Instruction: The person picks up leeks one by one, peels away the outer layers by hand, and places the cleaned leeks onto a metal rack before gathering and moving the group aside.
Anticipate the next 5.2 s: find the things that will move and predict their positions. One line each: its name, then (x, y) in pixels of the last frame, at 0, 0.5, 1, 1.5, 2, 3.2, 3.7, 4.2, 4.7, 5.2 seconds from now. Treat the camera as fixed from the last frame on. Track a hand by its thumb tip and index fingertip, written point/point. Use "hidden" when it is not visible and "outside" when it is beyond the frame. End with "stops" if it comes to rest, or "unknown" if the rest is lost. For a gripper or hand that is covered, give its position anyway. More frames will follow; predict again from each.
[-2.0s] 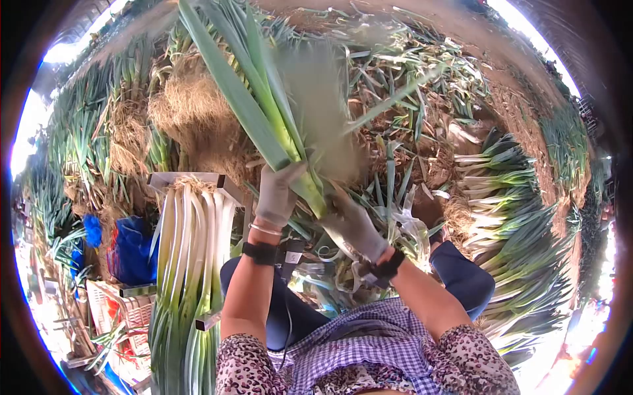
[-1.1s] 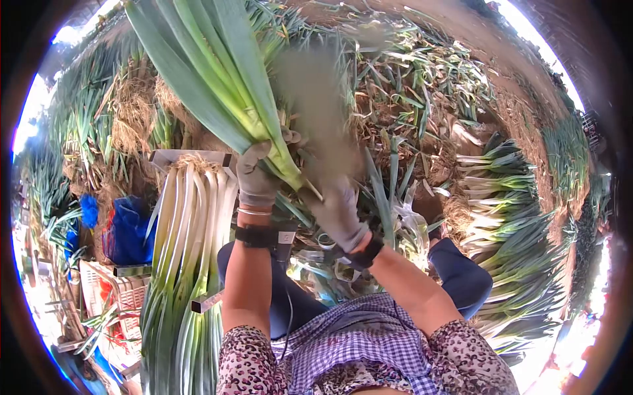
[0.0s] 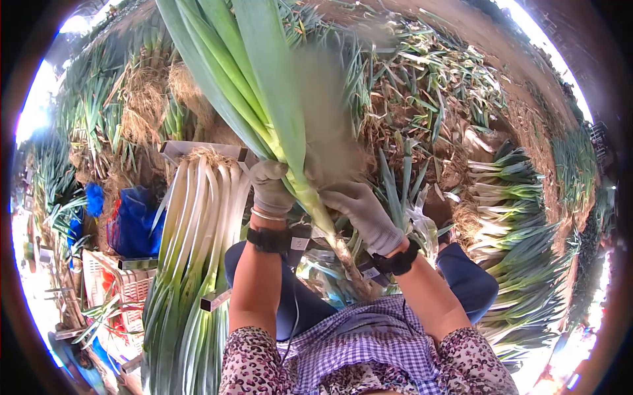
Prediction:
leek with broad green leaves: (287, 166) (289, 166) (294, 163) (257, 159) (245, 163) (256, 130) (283, 125) (286, 105) (288, 106) (303, 110)
left hand: (275, 165)/(306, 151) (277, 164)/(311, 135) (293, 160)/(309, 139) (241, 141)/(242, 123) (221, 146)/(232, 134) (271, 127)/(270, 125) (299, 126)/(297, 124) (314, 127)/(318, 125) (320, 122)/(320, 128) (333, 127)/(335, 128)
right hand: (328, 206)/(319, 201) (317, 199)/(309, 194) (376, 250)/(378, 249) (357, 214)/(364, 194) (382, 216)/(390, 187) (392, 235)/(391, 231) (385, 243)/(384, 242) (346, 218)/(345, 213) (360, 214)/(365, 214) (363, 228)/(365, 219)

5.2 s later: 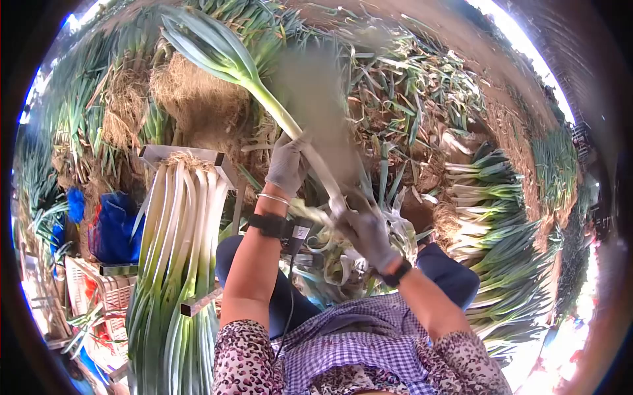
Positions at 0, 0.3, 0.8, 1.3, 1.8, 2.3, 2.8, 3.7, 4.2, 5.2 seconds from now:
leek with broad green leaves: (279, 114) (285, 118) (259, 119) (247, 126) (279, 141) (341, 191) (353, 242) (356, 229) (297, 227) (288, 179)
left hand: (308, 130)/(310, 131) (310, 130)/(313, 132) (279, 141)/(287, 127) (272, 141)/(279, 143) (300, 137)/(304, 139) (352, 178)/(341, 171) (359, 225)/(352, 215) (333, 197)/(339, 188) (249, 215)/(237, 210) (228, 148)/(221, 156)
right hand: (339, 229)/(340, 220) (338, 228)/(337, 219) (331, 194)/(329, 172) (322, 192)/(328, 182) (313, 176)/(322, 154) (445, 198)/(464, 183) (438, 237)/(451, 229) (472, 201)/(479, 203) (488, 185)/(478, 184) (407, 200)/(395, 184)

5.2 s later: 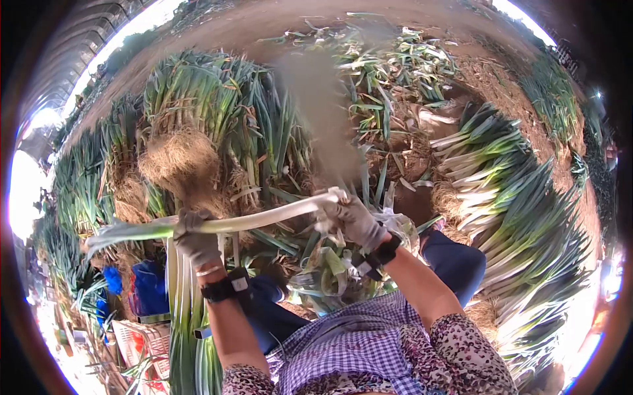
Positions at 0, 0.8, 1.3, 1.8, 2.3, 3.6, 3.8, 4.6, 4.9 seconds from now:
leek with broad green leaves: (218, 226) (207, 190) (354, 165) (586, 268) (541, 307) hidden hidden hidden hidden
thick leek with long white stem: hidden hidden hidden hidden hidden (463, 151) (431, 149) (305, 125) (280, 137)
left hand: (181, 216)/(180, 222) (178, 175)/(184, 171) (295, 110)/(299, 110) (567, 242)/(567, 229) (418, 200)/(413, 196) (437, 112)/(442, 109) (422, 107)/(426, 100) (308, 111)/(308, 102) (262, 117)/(273, 104)
right hand: (324, 210)/(317, 198) (392, 210)/(386, 193) (434, 234)/(447, 206) (530, 311)/(527, 309) (507, 321)/(502, 323) (495, 275)/(506, 253) (441, 183)/(442, 157) (359, 197)/(367, 182) (384, 190)/(390, 170)

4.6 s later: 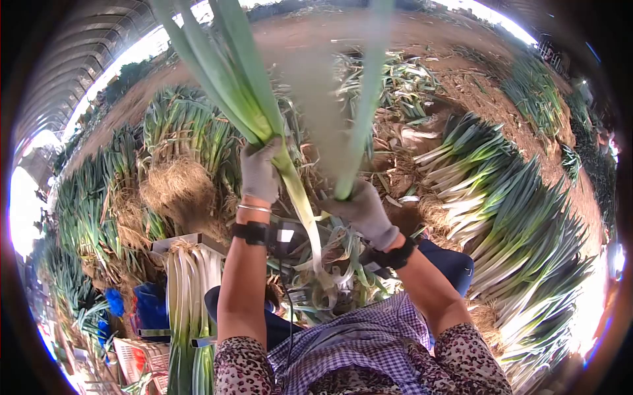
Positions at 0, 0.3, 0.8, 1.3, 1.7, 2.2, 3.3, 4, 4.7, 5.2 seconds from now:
thick leek with long white stem: (277, 150) (256, 161) (271, 167) (280, 174) (284, 182) (292, 157) (257, 173) (211, 193) (187, 221) (175, 239)
left hand: (278, 139)/(279, 131) (241, 146)/(249, 135) (262, 157)/(264, 137) (269, 168)/(276, 146) (283, 198)/(292, 167) (299, 168)/(298, 139) (239, 160)/(234, 146) (191, 183)/(187, 173) (142, 217)/(144, 209) (131, 241)/(131, 234)
right hand: (323, 206)/(331, 193) (349, 201)/(355, 183) (289, 177)/(295, 173) (312, 186)/(315, 180) (308, 200)/(308, 198) (310, 200)/(322, 171) (294, 203)/(296, 180) (350, 206)/(350, 195) (365, 170)/(348, 150) (378, 171)/(371, 169)

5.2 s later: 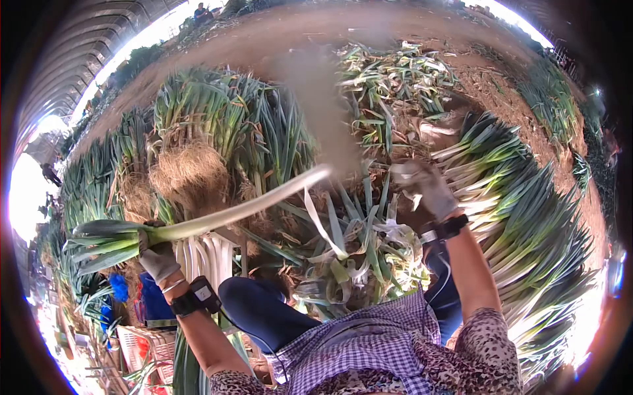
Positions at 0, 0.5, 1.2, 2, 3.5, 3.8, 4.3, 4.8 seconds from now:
thick leek with long white stem: (188, 229) (196, 229) (516, 186) (542, 307) hidden hidden hidden hidden
slender leek with narrow leaves: hidden hidden hidden hidden (313, 152) (314, 144) (301, 174) (269, 193)
left hand: (140, 232)/(140, 224) (148, 237)/(151, 230) (506, 141)/(506, 127) (324, 207)/(331, 201) (273, 222)/(279, 218) (277, 217)/(283, 216) (290, 208)/(297, 207) (263, 194)/(270, 187)
right hand: (410, 168)/(401, 166) (417, 152)/(406, 158) (530, 296)/(528, 282) (498, 342)/(501, 342) (326, 186)/(323, 183) (334, 197)/(334, 199) (346, 245)/(347, 245) (289, 222)/(292, 208)

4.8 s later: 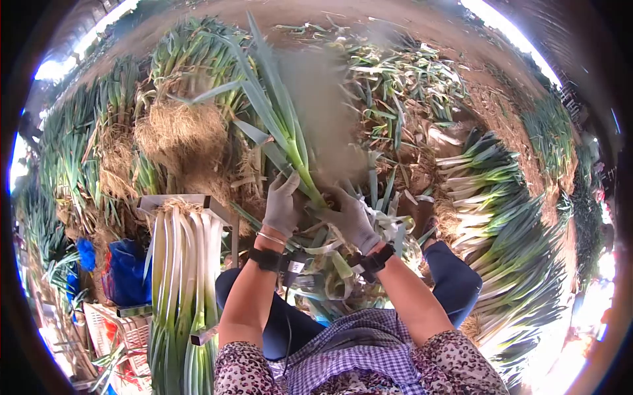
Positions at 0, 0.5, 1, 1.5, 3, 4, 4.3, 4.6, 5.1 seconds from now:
slender leek with narrow leaves: (302, 173) (295, 170) (296, 177) (297, 184) (244, 173) (266, 175) (263, 175) (267, 181) (262, 170)
left hand: (295, 173)/(302, 166) (299, 187)/(302, 180) (294, 183)/(297, 172) (302, 186)/(302, 173) (256, 175)/(263, 161) (284, 175)/(279, 165) (281, 175)/(281, 173) (278, 177)/(279, 180) (278, 175)/(274, 173)
right hand: (323, 212)/(324, 196) (339, 234)/(344, 215) (309, 207)/(309, 192) (300, 209)/(304, 195) (354, 272)/(357, 271) (322, 201)/(327, 189) (300, 199)/(305, 185) (298, 206)/(304, 195) (329, 204)/(329, 201)

